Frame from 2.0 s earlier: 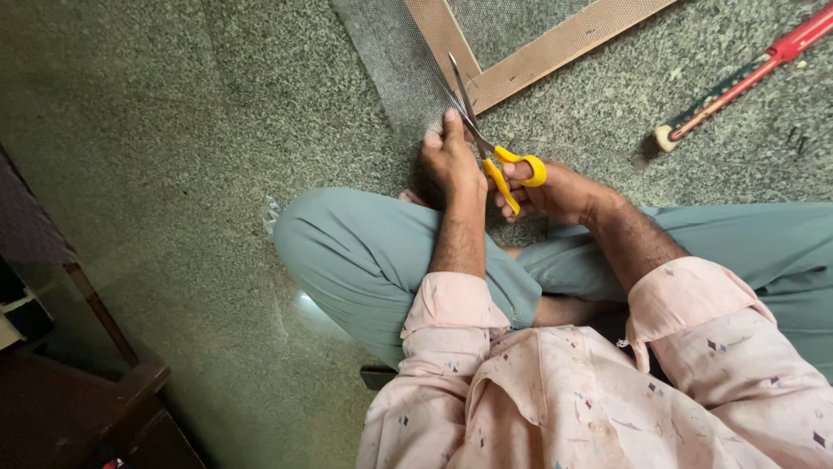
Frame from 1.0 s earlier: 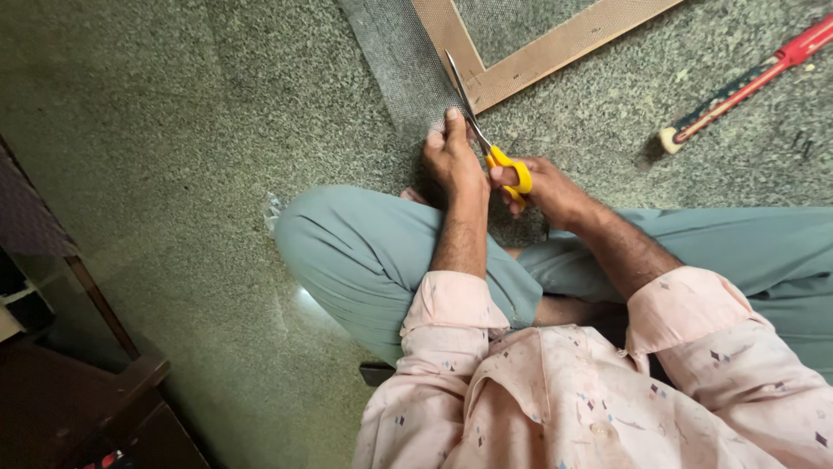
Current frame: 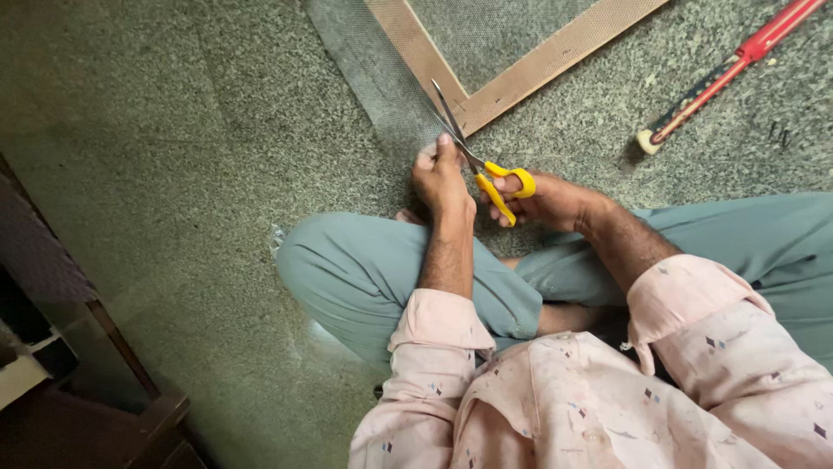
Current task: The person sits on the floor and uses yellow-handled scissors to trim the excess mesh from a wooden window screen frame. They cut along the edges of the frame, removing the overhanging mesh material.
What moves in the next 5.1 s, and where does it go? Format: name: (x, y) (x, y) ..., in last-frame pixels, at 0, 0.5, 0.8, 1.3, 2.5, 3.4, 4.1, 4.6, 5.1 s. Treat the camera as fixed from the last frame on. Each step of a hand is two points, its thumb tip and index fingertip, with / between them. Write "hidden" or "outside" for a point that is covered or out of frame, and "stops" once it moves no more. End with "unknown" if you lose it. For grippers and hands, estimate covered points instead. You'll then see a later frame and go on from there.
yellow-handled scissors: (480, 167) (478, 168) (478, 166) (476, 168) (474, 159) (480, 149) stops
strip of grey screen mesh: (375, 76) (375, 82) (377, 85) (377, 86) (382, 86) (396, 82) (398, 78) (403, 76) (402, 70)
left hand: (443, 138)/(449, 140) (438, 143)/(446, 147) (439, 142)/(445, 143) (439, 142)/(445, 141) (437, 137)/(446, 135) (442, 121)/(457, 122) (445, 118)/(456, 120) (444, 120)/(455, 122) (446, 106)/(450, 109)
right hand: (498, 179)/(482, 197) (500, 181)/(484, 203) (501, 180)/(486, 201) (496, 183)/(486, 201) (488, 178)/(484, 187) (492, 167)/(491, 186) (488, 163)/(490, 177) (489, 169)/(492, 178) (495, 162)/(491, 178)

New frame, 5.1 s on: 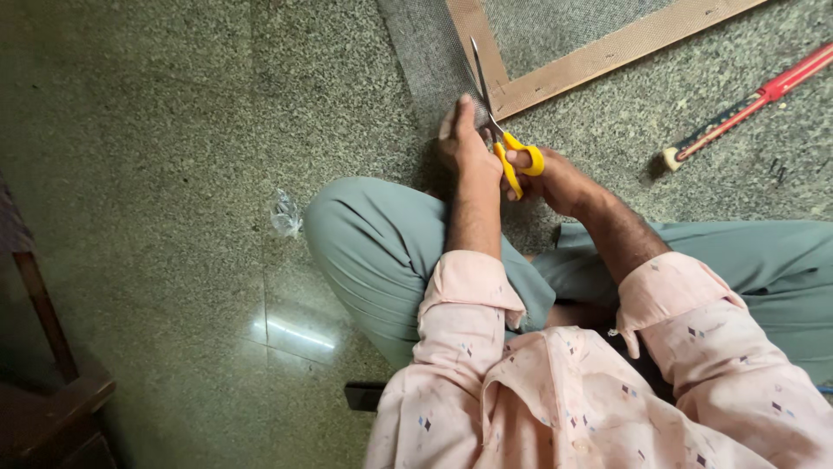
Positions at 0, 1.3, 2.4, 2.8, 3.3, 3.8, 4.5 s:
strip of grey screen mesh: (426, 52) (432, 46) (412, 14) (413, 27) stops
left hand: (463, 96)/(463, 102) (457, 96)/(465, 98) (459, 112)/(470, 68) (438, 124)/(462, 89) (442, 127)/(465, 97) (443, 125)/(463, 103) (446, 119)/(455, 75)

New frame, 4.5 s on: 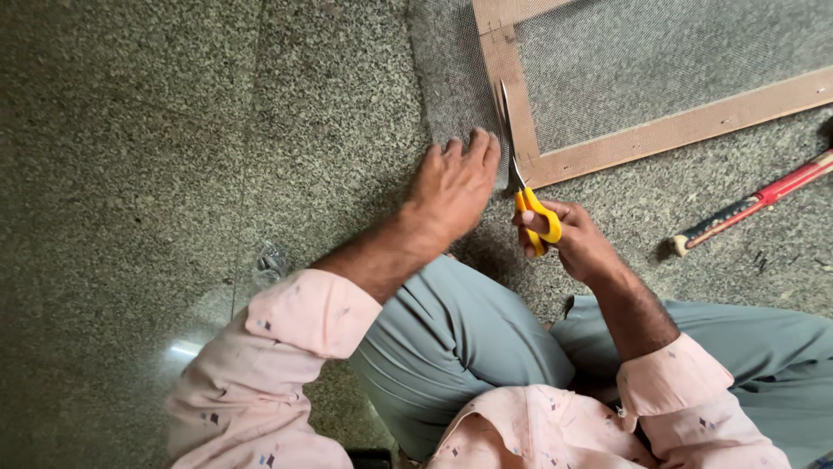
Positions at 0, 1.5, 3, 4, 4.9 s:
yellow-handled scissors: (523, 188) (526, 171) (518, 147) (570, 205) (535, 164)
strip of grey screen mesh: (454, 81) (457, 76) (453, 78) (441, 91) (476, 81)
left hand: (474, 174)/(487, 133) (456, 164)/(484, 138) (466, 192)/(486, 115) (505, 140)/(459, 42) (500, 150)/(498, 127)
right hand: (526, 216)/(519, 223) (526, 198)/(520, 202) (524, 171)/(513, 184) (588, 239)/(562, 241) (545, 194)/(523, 200)

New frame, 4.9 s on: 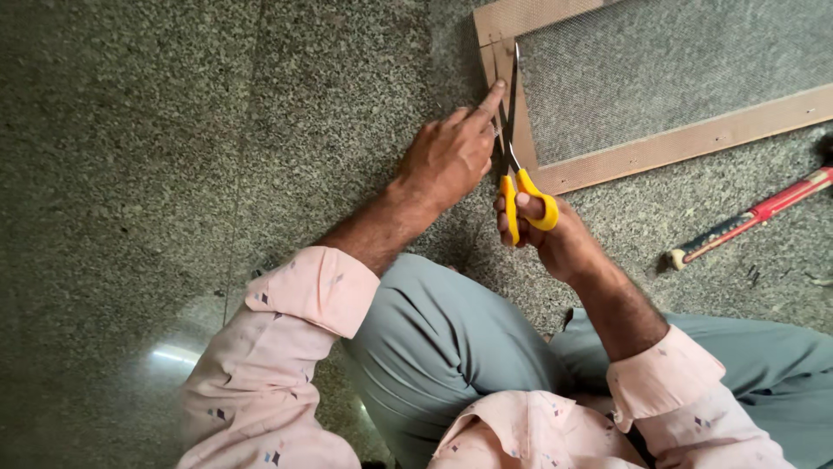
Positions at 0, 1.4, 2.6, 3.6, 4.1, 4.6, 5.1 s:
yellow-handled scissors: (513, 169) (518, 164) (514, 148) (507, 122) (506, 120) (532, 193) (541, 187)
strip of grey screen mesh: (458, 89) (454, 81) (462, 88) (463, 82) (464, 83) (440, 109) (441, 109)
left hand: (480, 156)/(478, 134) (479, 148)/(482, 133) (472, 146)/(465, 150) (455, 139)/(458, 130) (457, 144)/(453, 142) (489, 161)/(469, 44) (487, 134)/(462, 10)
right hand: (522, 198)/(501, 204) (521, 193)/(511, 196) (514, 179)/(511, 186) (505, 151)/(497, 160) (503, 149)/(501, 162) (532, 226)/(517, 224) (543, 222)/(526, 220)

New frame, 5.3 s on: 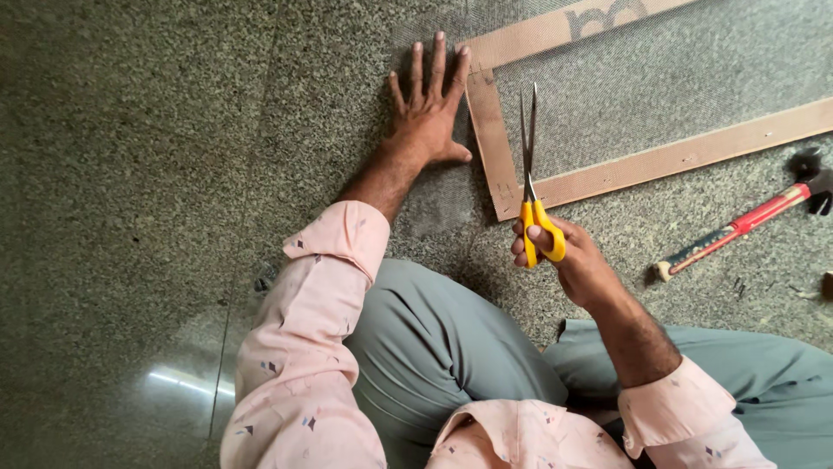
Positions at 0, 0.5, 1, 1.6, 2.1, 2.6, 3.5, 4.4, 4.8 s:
yellow-handled scissors: (530, 198) (521, 196) (521, 197) (491, 155) (492, 125) (489, 126) (494, 121) (492, 122) (493, 106)
strip of grey screen mesh: (433, 130) (434, 128) (434, 130) (436, 116) (439, 117) (433, 118) (445, 105) (446, 99) (446, 97)
left hand: (466, 163)/(461, 50) (468, 151)/(459, 51) (445, 128)/(454, 46) (448, 115)/(459, 72) (449, 127)/(454, 103) (460, 121)/(477, 85) (445, 60)/(421, 73) (439, 59)/(412, 80) (438, 56)/(414, 73)
right hand: (533, 230)/(518, 231) (526, 229)/(511, 228) (529, 229)/(510, 229) (496, 178)/(484, 191) (499, 146)/(488, 157) (488, 161)/(476, 160) (506, 163)/(484, 159) (496, 164)/(484, 165) (501, 145)/(478, 146)

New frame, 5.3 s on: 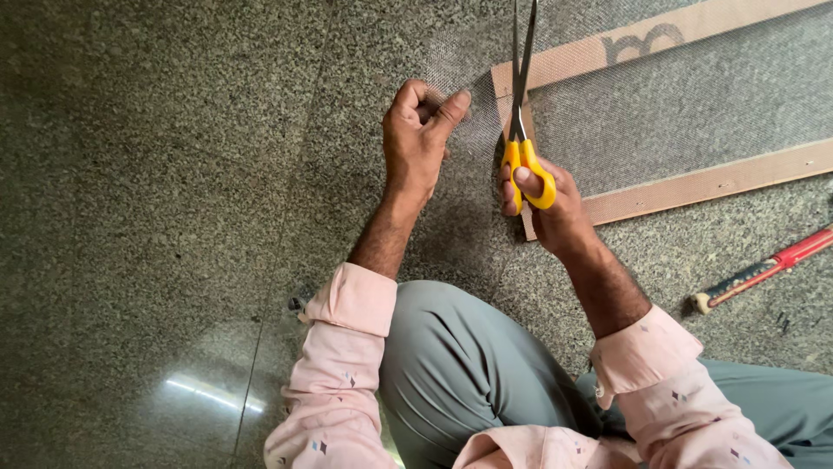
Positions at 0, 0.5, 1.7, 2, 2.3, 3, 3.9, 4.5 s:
yellow-handled scissors: (518, 135) (514, 131) (512, 121) (509, 123) (514, 106) (513, 97) (514, 91) (517, 89)
strip of grey screen mesh: (469, 130) (460, 130) (457, 128) (443, 127) (442, 127) (443, 128) (432, 129) (423, 129)
left hand: (462, 96)/(442, 112) (450, 95)/(435, 102) (449, 95)/(432, 106) (430, 90)/(416, 105) (429, 91)/(413, 102) (427, 91)/(412, 104) (419, 91)/(404, 102) (411, 90)/(394, 102)
right hand: (519, 172)/(508, 174) (522, 168)/(494, 165) (515, 158)/(499, 165) (514, 160)/(491, 161) (520, 142)/(493, 145) (519, 133)/(491, 136) (528, 129)/(496, 137) (538, 127)/(503, 137)

